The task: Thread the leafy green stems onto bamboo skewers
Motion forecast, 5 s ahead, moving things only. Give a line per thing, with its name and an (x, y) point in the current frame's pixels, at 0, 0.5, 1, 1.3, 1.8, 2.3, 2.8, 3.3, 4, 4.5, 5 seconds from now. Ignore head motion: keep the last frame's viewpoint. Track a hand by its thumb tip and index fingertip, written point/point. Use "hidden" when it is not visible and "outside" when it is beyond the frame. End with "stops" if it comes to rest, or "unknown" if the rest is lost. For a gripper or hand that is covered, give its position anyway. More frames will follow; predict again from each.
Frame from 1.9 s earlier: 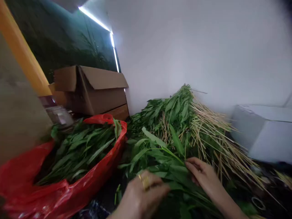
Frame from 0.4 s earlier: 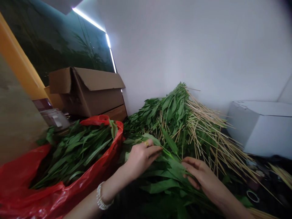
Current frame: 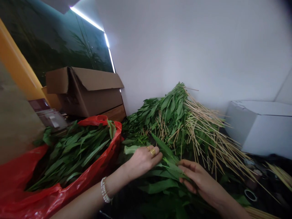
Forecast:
leafy green stem: (169, 161) (167, 159) (169, 159) (171, 163) (173, 158) (170, 157) (170, 162) (177, 156) (173, 164) (172, 170) (183, 164)
left hand: (159, 157)/(157, 158) (154, 150)/(153, 155) (158, 150)/(159, 150) (162, 161)/(159, 162) (133, 129)/(134, 134) (161, 156)/(163, 154) (161, 161)/(160, 162) (140, 131)/(140, 137) (165, 163)/(164, 163) (164, 164)/(161, 165) (125, 117)/(128, 119)
right hand: (177, 166)/(176, 171) (176, 167)/(174, 166) (179, 166)/(177, 156) (179, 167)/(176, 159) (181, 161)/(183, 172) (178, 162)/(179, 171) (176, 164)/(177, 174) (182, 158)/(179, 168) (176, 165)/(175, 173) (174, 176)/(178, 183) (187, 166)/(186, 173)

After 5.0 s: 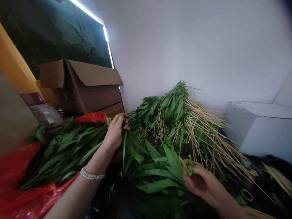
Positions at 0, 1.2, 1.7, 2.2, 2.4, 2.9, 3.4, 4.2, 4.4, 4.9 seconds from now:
leafy green stem: hidden hidden (173, 155) (181, 136) (176, 141) (171, 149) (171, 154) (168, 157) (168, 157) (161, 168)
right hand: (187, 166)/(186, 174) (206, 184)/(208, 190) (199, 163)/(196, 165) (190, 158)/(187, 160) (186, 160)/(184, 163) (185, 165)/(184, 166) (180, 167)/(180, 170) (179, 168)/(178, 171) (179, 170)/(178, 172) (176, 171)/(175, 176)

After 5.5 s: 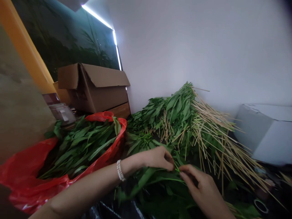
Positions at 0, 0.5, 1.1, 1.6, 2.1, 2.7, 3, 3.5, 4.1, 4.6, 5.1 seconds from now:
leafy green stem: (171, 172) (171, 159) (173, 160) (174, 164) (176, 151) (177, 157) (178, 162) (174, 158) (178, 162) (177, 159) (175, 156)
left hand: (173, 171)/(174, 172) (147, 183)/(149, 185) (167, 167)/(174, 161) (168, 166)/(164, 168) (137, 125)/(140, 125) (172, 158)/(174, 156) (174, 163)/(171, 165) (151, 128)/(154, 134) (172, 168)/(171, 165) (171, 155)/(172, 159) (145, 122)/(146, 130)
right hand: (181, 174)/(178, 176) (187, 164)/(184, 168) (184, 172)/(177, 168) (182, 173)/(176, 168) (184, 164)/(182, 170) (181, 169)/(180, 174) (180, 169)/(181, 177) (183, 169)/(177, 166) (183, 171)/(179, 168) (185, 168)/(183, 175) (189, 164)/(186, 173)

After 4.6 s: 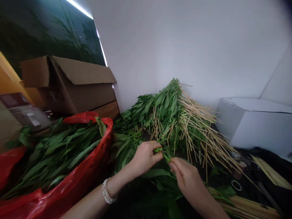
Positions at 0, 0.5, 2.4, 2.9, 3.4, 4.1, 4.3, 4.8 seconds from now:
leafy green stem: hidden hidden hidden (177, 151) (195, 132) (173, 138) (168, 142) (167, 149)
left hand: (160, 153)/(161, 156) (131, 122)/(132, 130) unknown
right hand: (173, 164)/(171, 171) (176, 160)/(174, 169) (191, 170)/(193, 177) (191, 166)/(192, 172) (206, 146)/(202, 149) (183, 154)/(183, 149) (181, 156)/(183, 146) (179, 160)/(181, 145)

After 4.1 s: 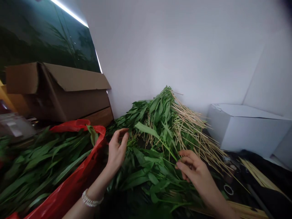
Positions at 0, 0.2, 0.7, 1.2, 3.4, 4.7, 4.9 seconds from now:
leafy green stem: (167, 145) (163, 150) (162, 157) (161, 151) (157, 160) (161, 169) (160, 168)
left hand: (129, 135)/(129, 131) (146, 151)/(148, 149) (156, 164)/(162, 160) (126, 157)/(133, 151) outside/(166, 218) (156, 175)/(160, 174) (152, 175)/(151, 176)
right hand: (177, 161)/(178, 156) (175, 163)/(177, 153) (174, 168)/(176, 152) (178, 163)/(182, 148) (173, 164)/(168, 163) (165, 174)/(167, 179) (168, 174)/(165, 175)

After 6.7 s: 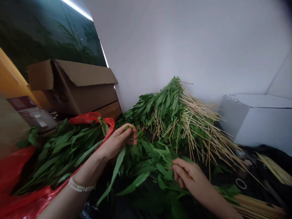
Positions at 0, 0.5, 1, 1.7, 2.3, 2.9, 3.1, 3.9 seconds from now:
leafy green stem: (163, 158) (165, 165) (164, 166) (163, 166) (125, 179) hidden hidden hidden
leafy green stem: hidden hidden hidden hidden hidden (162, 143) (171, 135) (166, 145)
left hand: (133, 128)/(134, 131) (163, 162)/(166, 161) (159, 164)/(157, 167) (172, 179)/(166, 176) (136, 151)/(135, 161) (136, 123)/(134, 122) (141, 134)/(138, 127) (153, 141)/(157, 139)
right hand: (172, 165)/(172, 174) (172, 169)/(170, 177) (171, 171)/(174, 183) (172, 176)/(171, 187) (187, 172)/(185, 178) (185, 157)/(185, 157) (182, 156)/(181, 156) (178, 158)/(174, 161)

